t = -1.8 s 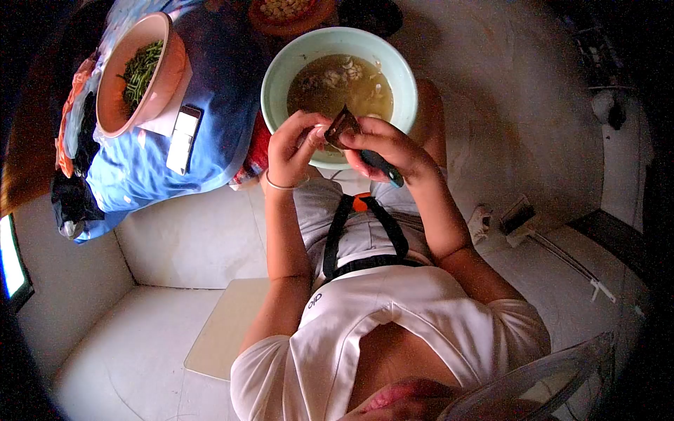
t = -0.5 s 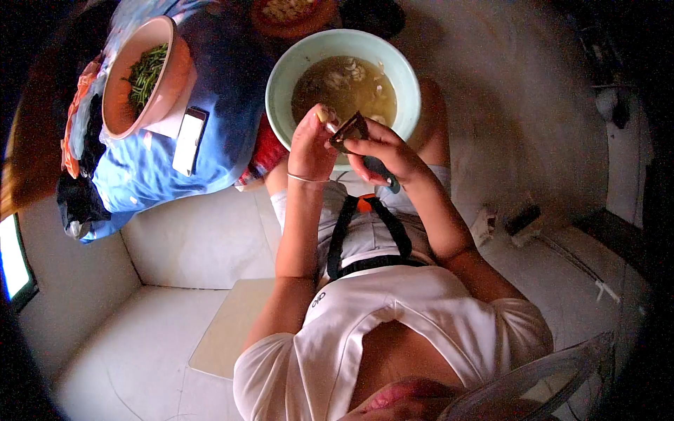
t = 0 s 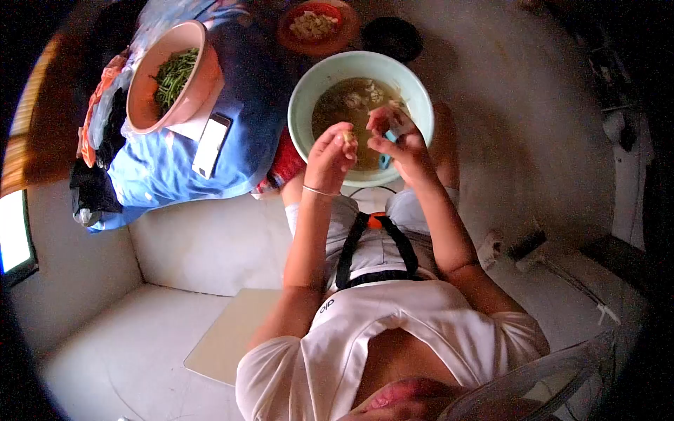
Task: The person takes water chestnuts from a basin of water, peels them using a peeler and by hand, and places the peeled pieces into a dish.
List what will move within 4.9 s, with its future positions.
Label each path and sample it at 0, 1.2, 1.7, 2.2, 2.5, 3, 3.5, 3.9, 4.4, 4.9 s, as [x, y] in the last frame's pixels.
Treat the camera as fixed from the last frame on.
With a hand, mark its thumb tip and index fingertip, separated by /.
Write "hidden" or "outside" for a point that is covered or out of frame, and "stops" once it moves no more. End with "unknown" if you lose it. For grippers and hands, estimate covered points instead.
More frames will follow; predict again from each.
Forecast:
metal peeler with teal handle: [391, 137] [380, 144] [386, 142] [385, 147] [384, 146] [394, 142] [421, 131] [422, 129] [413, 129] [383, 131]
small pale water chestnut: [349, 137] [356, 135] [359, 135] [359, 139] [360, 138] [371, 134] [404, 117] [404, 114] [395, 116] [363, 120]
left hand: [338, 132]/[346, 123] [350, 139]/[354, 130] [353, 141]/[355, 130] [353, 139]/[353, 133] [352, 141]/[350, 135] [352, 141]/[347, 137] [334, 96]/[333, 101] [360, 97]/[361, 101] [343, 133]/[338, 118] [191, 158]/[184, 157]
right hand: [373, 139]/[376, 115] [364, 143]/[368, 129] [365, 140]/[365, 132] [366, 138]/[364, 132] [365, 144]/[364, 135] [376, 135]/[372, 133] [411, 116]/[404, 119] [413, 111]/[407, 117] [401, 114]/[397, 114] [370, 118]/[366, 114]

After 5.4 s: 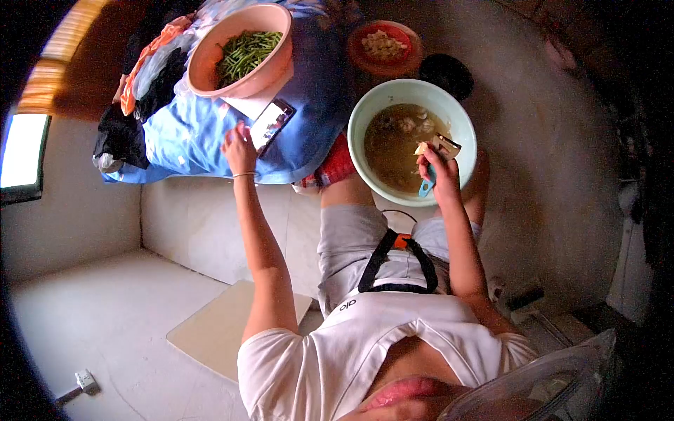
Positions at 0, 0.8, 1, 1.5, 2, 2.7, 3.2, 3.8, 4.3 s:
left hand: [247, 127]/[239, 123] [409, 155]/[407, 149] [411, 160]/[411, 152] [419, 162]/[418, 150] [422, 166]/[419, 152] [414, 152]/[408, 147] [418, 156]/[413, 155] [413, 167]/[410, 156] [407, 157]/[403, 146]
right hand: [428, 146]/[422, 146] [422, 159]/[421, 151] [425, 161]/[423, 153] [431, 159]/[427, 150] [430, 158]/[428, 151] [434, 156]/[431, 147] [423, 166]/[422, 154] [425, 167]/[423, 151] [429, 159]/[428, 148]

